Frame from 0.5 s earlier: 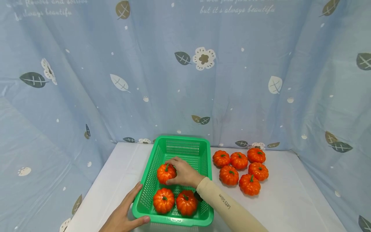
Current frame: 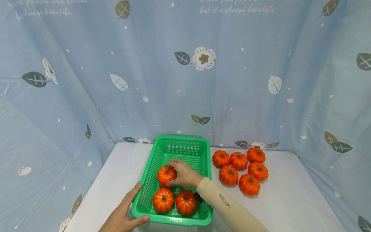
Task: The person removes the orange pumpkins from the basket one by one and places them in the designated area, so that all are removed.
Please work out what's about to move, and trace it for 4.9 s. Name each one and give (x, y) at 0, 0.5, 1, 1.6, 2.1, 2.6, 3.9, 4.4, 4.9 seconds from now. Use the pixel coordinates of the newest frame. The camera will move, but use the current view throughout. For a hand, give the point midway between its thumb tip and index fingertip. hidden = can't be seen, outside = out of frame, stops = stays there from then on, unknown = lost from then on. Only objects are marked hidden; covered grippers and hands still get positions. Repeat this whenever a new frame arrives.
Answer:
right hand: (163, 177) (165, 178) (165, 180) (165, 176) (176, 172) (201, 166) (243, 175) (248, 181) (250, 184)

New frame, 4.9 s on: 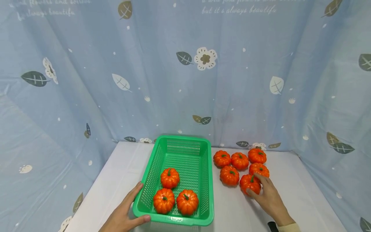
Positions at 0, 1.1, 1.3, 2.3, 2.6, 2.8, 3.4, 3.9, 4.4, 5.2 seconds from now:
small orange pumpkin: (250, 184) (250, 185) (250, 184) (246, 180) (244, 178) (240, 177) (231, 173) (223, 169) (209, 166) (198, 163)
right hand: (250, 185) (249, 186) (250, 186) (246, 181) (244, 179) (241, 178) (232, 175) (222, 171) (208, 170) (195, 163)

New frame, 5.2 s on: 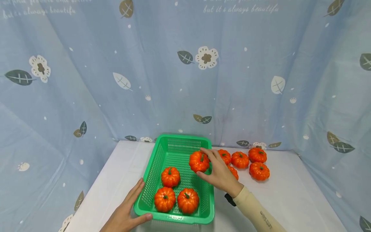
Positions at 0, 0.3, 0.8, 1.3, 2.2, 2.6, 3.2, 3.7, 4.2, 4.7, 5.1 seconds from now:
small orange pumpkin: (199, 162) (194, 160) (190, 164) (189, 176) stops
right hand: (196, 162) (192, 161) (187, 166) (185, 177) (186, 177) (187, 169) (211, 158) (227, 163) (230, 173) (229, 175) (228, 175)

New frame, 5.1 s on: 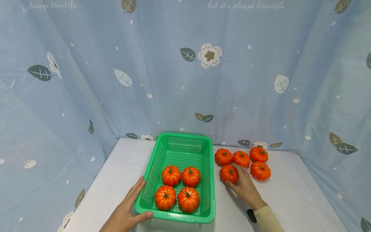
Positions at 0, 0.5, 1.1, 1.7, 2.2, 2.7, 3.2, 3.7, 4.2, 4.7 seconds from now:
small orange pumpkin: (228, 175) (229, 174) (232, 170) (234, 168) (229, 161) (215, 152) (195, 142) (184, 137) (179, 138) (176, 144)
right hand: (229, 175) (229, 174) (232, 170) (234, 168) (228, 161) (214, 153) (193, 142) (181, 136) (176, 137) (174, 144)

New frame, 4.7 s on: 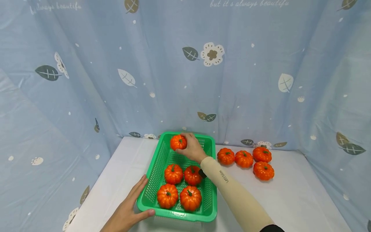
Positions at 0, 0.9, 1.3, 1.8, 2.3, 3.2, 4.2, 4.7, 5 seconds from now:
small orange pumpkin: (179, 143) (176, 152) stops
right hand: (176, 143) (173, 152) (173, 153) (173, 154) (171, 150) (188, 148) (230, 151) (248, 159) (257, 165)

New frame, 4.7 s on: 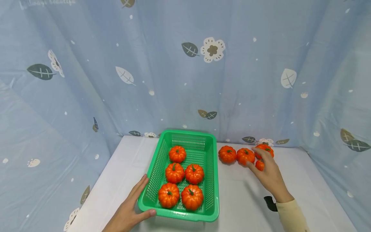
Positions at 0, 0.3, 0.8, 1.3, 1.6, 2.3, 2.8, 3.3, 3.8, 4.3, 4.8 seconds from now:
small orange pumpkin: (261, 166) (261, 166) (265, 169) (265, 168) (265, 169) (268, 168) (269, 164) (264, 161) (255, 159) (236, 157) (225, 154)
right hand: (250, 158) (259, 163) (268, 167) (269, 168) (269, 168) (272, 168) (274, 165) (269, 162) (258, 161) (238, 158) (227, 154)

